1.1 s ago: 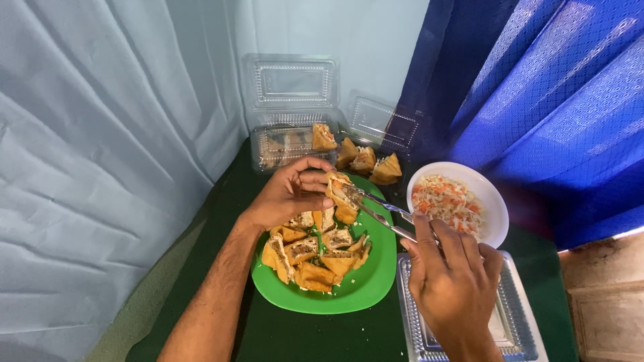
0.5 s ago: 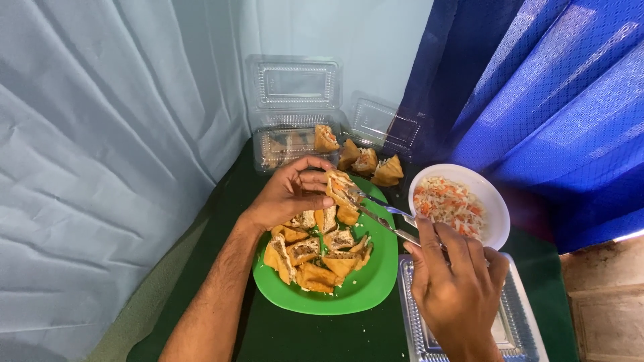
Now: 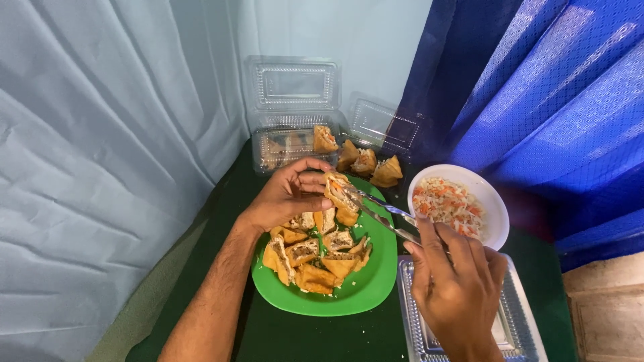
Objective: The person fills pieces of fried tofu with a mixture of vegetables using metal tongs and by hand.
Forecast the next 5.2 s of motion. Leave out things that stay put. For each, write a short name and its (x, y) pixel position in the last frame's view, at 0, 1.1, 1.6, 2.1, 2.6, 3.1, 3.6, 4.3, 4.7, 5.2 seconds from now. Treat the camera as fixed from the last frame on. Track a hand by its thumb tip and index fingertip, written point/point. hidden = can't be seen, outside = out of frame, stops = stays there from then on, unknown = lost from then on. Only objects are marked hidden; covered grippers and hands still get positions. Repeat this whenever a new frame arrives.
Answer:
metal tongs: (396, 221) (486, 216) (466, 221) (482, 235) (484, 216) (472, 219) (472, 215) (406, 215) (394, 219) (398, 219)
stuffed fried tofu piece: (340, 190) (314, 163) (315, 166) (316, 166) (316, 168) (316, 168) (317, 168) (338, 189) stops
left hand: (329, 207)/(330, 174) (305, 178)/(302, 151) (305, 181)/(303, 153) (306, 181)/(305, 153) (307, 182)/(304, 154) (307, 182)/(305, 155) (307, 182)/(307, 153) (329, 204)/(329, 173) (335, 211)/(335, 180) (334, 211)/(334, 180)
right hand: (415, 248)/(421, 221) (502, 242)/(510, 219) (480, 248)/(489, 219) (492, 262)/(500, 229) (495, 238)/(505, 217) (491, 248)/(496, 222) (489, 240)/(492, 218) (432, 242)/(438, 221) (417, 243)/(420, 219) (421, 244)/(426, 223)

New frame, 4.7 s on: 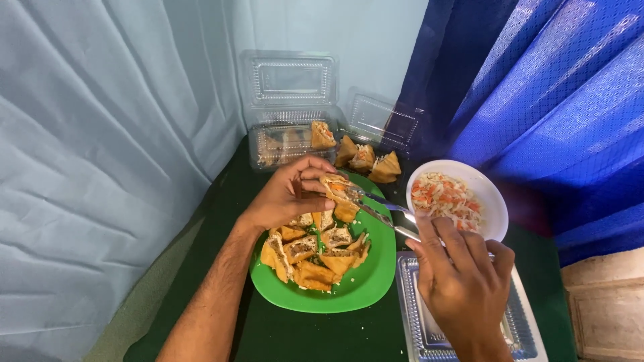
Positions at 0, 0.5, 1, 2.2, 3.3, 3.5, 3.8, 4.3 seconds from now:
metal tongs: (392, 215) (397, 215) (389, 219) (390, 219) (460, 184) (454, 175) (470, 176) (488, 207)
stuffed fried tofu piece: (339, 188) (340, 187) (343, 195) (341, 194) (315, 159) (305, 153) (282, 136) (270, 137)
left hand: (333, 207)/(333, 176) (332, 207)/(332, 176) (335, 212)/(338, 179) (333, 213)/(338, 179) (309, 176)/(304, 147) (299, 170)/(292, 140) (275, 151)/(267, 135) (263, 150)/(263, 129)
right hand: (416, 239)/(420, 215) (420, 240)/(426, 219) (414, 242)/(415, 221) (411, 242)/(415, 223) (467, 212)/(492, 185) (463, 196)/(480, 168) (490, 197)/(492, 164) (511, 225)/(509, 201)

